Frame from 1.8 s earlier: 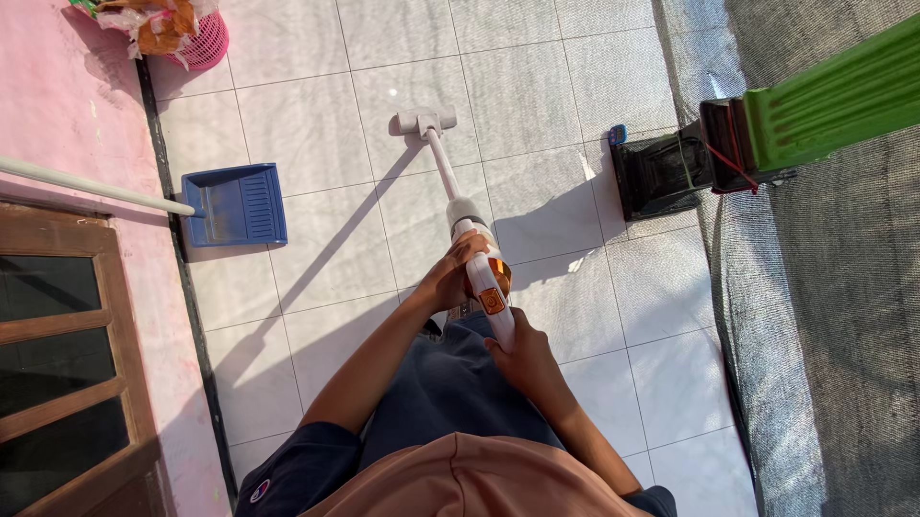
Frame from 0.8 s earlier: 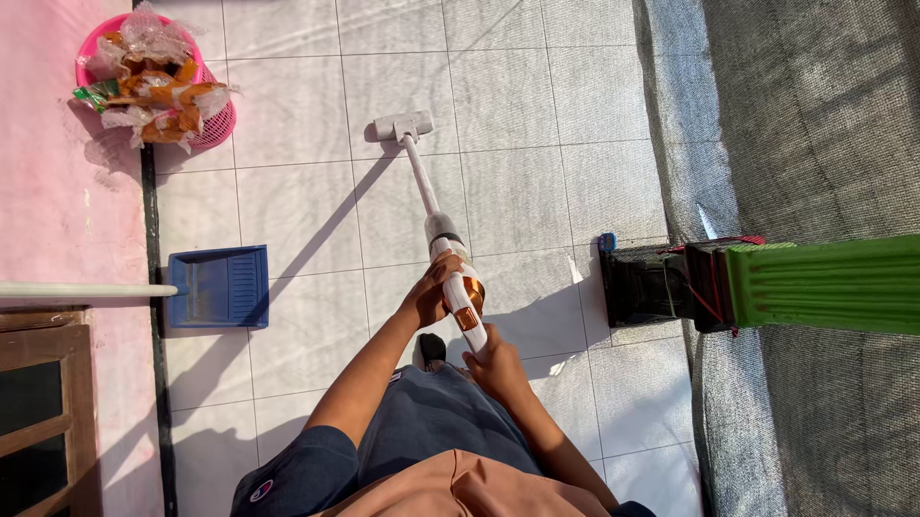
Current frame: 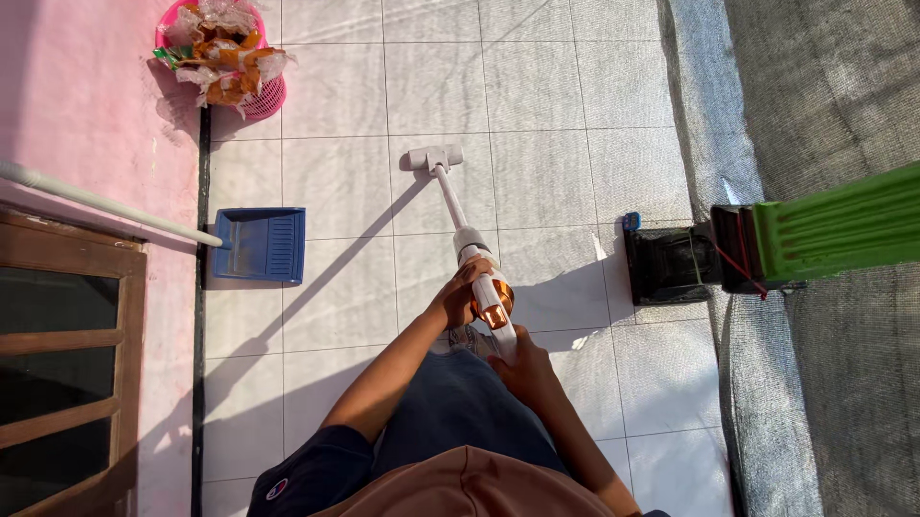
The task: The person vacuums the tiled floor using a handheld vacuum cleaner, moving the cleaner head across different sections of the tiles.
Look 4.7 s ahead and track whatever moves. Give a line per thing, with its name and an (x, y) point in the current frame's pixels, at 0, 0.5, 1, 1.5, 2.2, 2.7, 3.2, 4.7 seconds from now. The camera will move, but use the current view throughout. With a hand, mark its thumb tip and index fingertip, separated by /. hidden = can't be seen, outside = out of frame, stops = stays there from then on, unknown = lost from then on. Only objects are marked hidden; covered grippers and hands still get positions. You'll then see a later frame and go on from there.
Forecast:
white stick vacuum cleaner: (469, 241) (462, 308) (466, 244) (470, 148) (458, 202) (441, 270) (445, 218) (491, 74)
left hand: (481, 308)/(489, 271) (478, 369)/(489, 329) (474, 314)/(486, 281) (481, 221)/(487, 186) (470, 269)/(479, 233) (459, 330)/(469, 296) (465, 283)/(469, 250) (504, 149)/(512, 111)
right hand: (487, 359)/(508, 330) (479, 428)/(500, 392) (481, 365)/(497, 333) (495, 255)/(505, 231) (480, 318)/(494, 289) (452, 392)/(481, 359) (460, 332)/(478, 305) (503, 169)/(521, 148)

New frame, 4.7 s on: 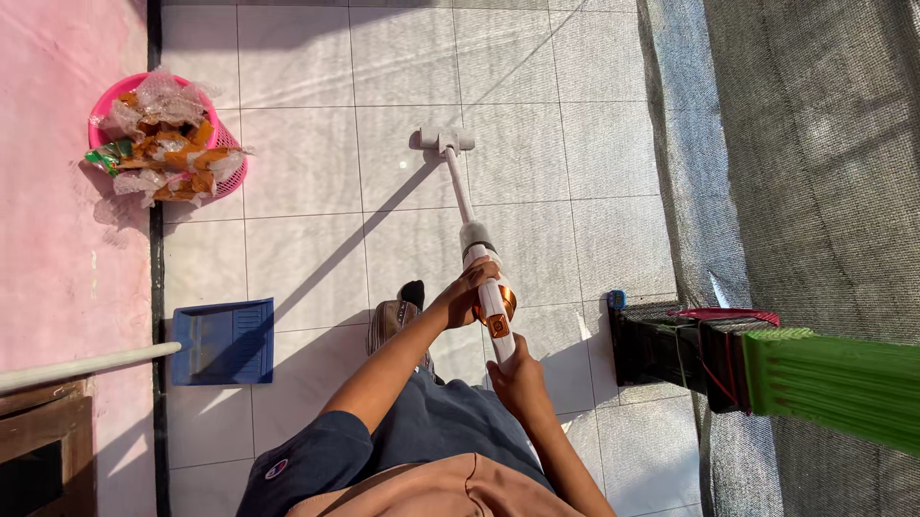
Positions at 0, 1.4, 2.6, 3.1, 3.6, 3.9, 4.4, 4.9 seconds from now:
white stick vacuum cleaner: (476, 237) (519, 86) (540, 4) (522, 19) (433, 31) (427, 41) (448, 113) (441, 151)
left hand: (490, 307)/(499, 276) (519, 167)/(532, 137) (546, 80)/(557, 38) (556, 87)/(561, 48) (466, 100)/(462, 64) (463, 103)/(463, 73) (488, 181)/(492, 140) (468, 216)/(474, 182)
right hand: (490, 363)/(510, 333) (517, 193)/(535, 177) (555, 101)/(570, 78) (593, 110)/(592, 86) (488, 135)/(490, 105) (483, 138)/(490, 110) (501, 215)/(522, 186) (483, 260)/(499, 232)

